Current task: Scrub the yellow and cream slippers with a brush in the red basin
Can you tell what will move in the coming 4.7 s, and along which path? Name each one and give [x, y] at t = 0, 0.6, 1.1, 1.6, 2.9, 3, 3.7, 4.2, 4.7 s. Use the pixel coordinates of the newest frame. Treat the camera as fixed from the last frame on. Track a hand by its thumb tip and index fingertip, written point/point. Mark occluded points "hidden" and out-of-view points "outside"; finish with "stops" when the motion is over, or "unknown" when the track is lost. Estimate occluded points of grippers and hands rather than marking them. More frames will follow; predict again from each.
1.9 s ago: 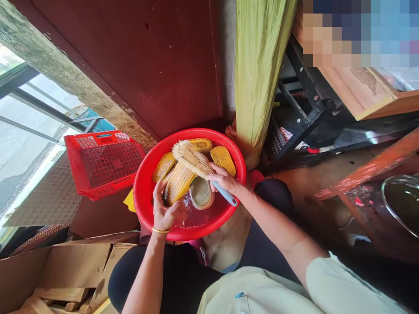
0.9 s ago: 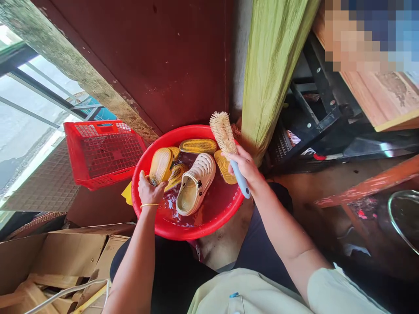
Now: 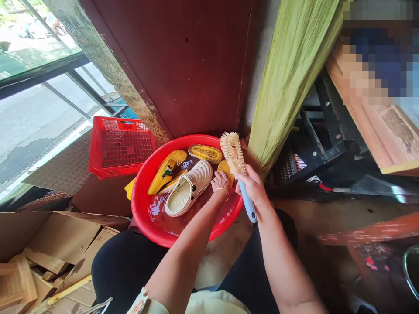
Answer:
scrub brush with blue handle: [238, 173] [229, 179] [207, 186] [205, 176] [223, 196] [222, 191] [199, 184] [209, 181] [219, 179]
yellow slipper with teal insole: [225, 171] [188, 177] [150, 194] [145, 185] [155, 161] [133, 179] [149, 199] [166, 201] [156, 199]
left hand: [230, 186]/[222, 172] [201, 190]/[188, 166] [185, 200]/[163, 180] [184, 197]/[164, 180] [176, 170]/[181, 167] [162, 179]/[180, 181] [170, 196]/[185, 198] [183, 200]/[188, 201] [174, 197]/[190, 197]
right hand: [235, 173]/[233, 166] [226, 181]/[228, 172] [209, 192]/[209, 179] [207, 179]/[206, 167] [225, 197]/[224, 182] [225, 194]/[225, 179] [210, 187]/[206, 176] [213, 191]/[208, 179] [221, 185]/[221, 172]

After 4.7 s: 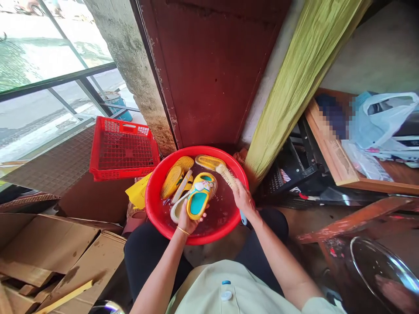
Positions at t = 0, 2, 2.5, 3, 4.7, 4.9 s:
scrub brush with blue handle: [230, 185] [206, 209] [208, 203] [240, 176] [204, 189] [214, 187]
yellow slipper with teal insole: [201, 195] hidden [181, 182] [171, 184] stops
yellow slipper with blue insole: [209, 162] [209, 162] [209, 162] [209, 162] hidden [196, 200]
right hand: [233, 190]/[231, 180] [218, 218]/[205, 205] [217, 214]/[206, 200] [241, 176]/[240, 169] [215, 195]/[210, 186] [217, 191]/[214, 183]

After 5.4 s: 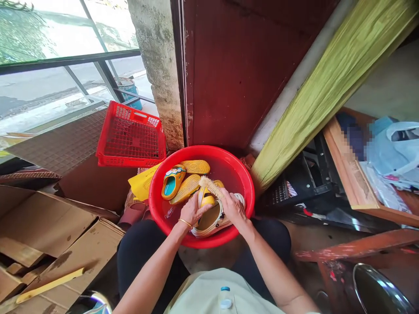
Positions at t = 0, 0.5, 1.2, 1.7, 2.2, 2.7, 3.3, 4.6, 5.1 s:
scrub brush with blue handle: [216, 192] [226, 189] [220, 195] [202, 199] [206, 199] [228, 196] [243, 204] [221, 212] [219, 205]
cream clog slipper: [216, 218] [216, 218] [216, 218] [216, 218] [216, 218] [216, 218] [223, 213] hidden [206, 202]
yellow slipper with blue insole: [206, 201] [200, 195] [195, 192] [193, 191] [193, 191] [195, 187] [196, 183] stops
left hand: [207, 204]/[201, 195] [199, 195]/[199, 190] [190, 190]/[185, 182] [186, 191]/[180, 184] [189, 189]/[181, 183] unknown
right hand: [222, 199]/[219, 190] [229, 191]/[227, 181] [228, 204]/[224, 191] [213, 210]/[203, 197] [217, 212]/[207, 199] [237, 211]/[231, 197] [247, 208]/[247, 197] [227, 222]/[223, 205] [224, 209]/[221, 196]

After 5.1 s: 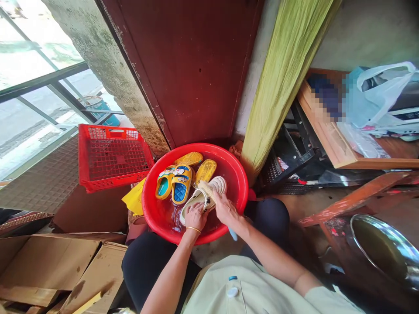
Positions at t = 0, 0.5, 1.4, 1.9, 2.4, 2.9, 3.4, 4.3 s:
scrub brush with blue handle: [213, 199] [220, 190] [203, 209] [219, 182] [224, 184] [215, 183] [220, 186] [220, 210]
cream clog slipper: [202, 200] [205, 200] [198, 192] [200, 193] [201, 192] [208, 200] [201, 199] [196, 198]
left hand: [208, 210]/[209, 206] [202, 201]/[202, 200] [186, 192]/[198, 192] [186, 194]/[197, 191] [188, 194]/[193, 189] [196, 197]/[196, 197] [205, 209]/[205, 202] [200, 213]/[204, 204]
right hand: [219, 202]/[215, 190] [222, 194]/[219, 183] [210, 211]/[209, 206] [216, 183]/[216, 182] [222, 183]/[222, 183] [217, 187]/[216, 180] [225, 197]/[220, 183] [224, 210]/[220, 198]

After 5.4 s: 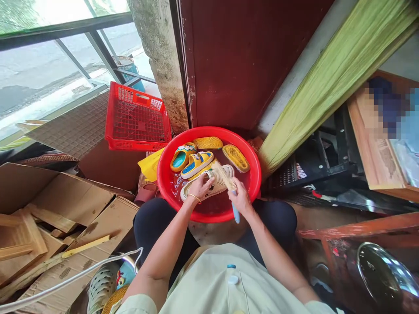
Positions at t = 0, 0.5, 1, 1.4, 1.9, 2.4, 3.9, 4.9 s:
scrub brush with blue handle: [228, 185] [233, 185] [238, 182] [233, 181] [236, 193] [235, 183] [233, 183] [226, 182]
cream clog slipper: [208, 183] [206, 185] [210, 184] [215, 187] [214, 185] [204, 179] [223, 167] [219, 169]
left hand: [213, 180]/[212, 179] [218, 192]/[221, 192] [212, 195]/[215, 190] [215, 189]/[216, 187] [212, 186]/[214, 186] [206, 182]/[205, 180] [220, 185]/[216, 181] [220, 183]/[216, 184]
right hand: [231, 192]/[233, 177] [233, 192]/[234, 176] [238, 184]/[242, 172] [235, 186]/[236, 176] [240, 204]/[231, 190] [242, 199]/[237, 183] [234, 178]/[235, 176] [226, 171]/[224, 165]

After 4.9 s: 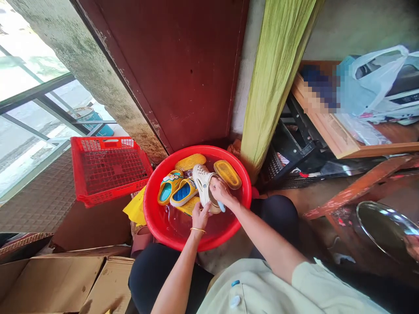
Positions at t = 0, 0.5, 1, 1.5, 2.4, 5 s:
scrub brush with blue handle: [217, 197] [213, 191] [224, 215] [236, 184] [244, 195] [211, 212]
cream clog slipper: [206, 187] [203, 184] [208, 182] [213, 180] [219, 175] [219, 175]
yellow slipper with blue insole: [227, 174] [227, 174] [227, 174] [227, 174] [229, 198] [182, 194]
left hand: [211, 202]/[208, 202] [199, 197]/[198, 198] unknown
right hand: [213, 186]/[210, 181] [216, 197]/[211, 188] [227, 219]/[219, 206] [239, 186]/[237, 173] [245, 197]/[244, 189] [214, 218]/[213, 200]

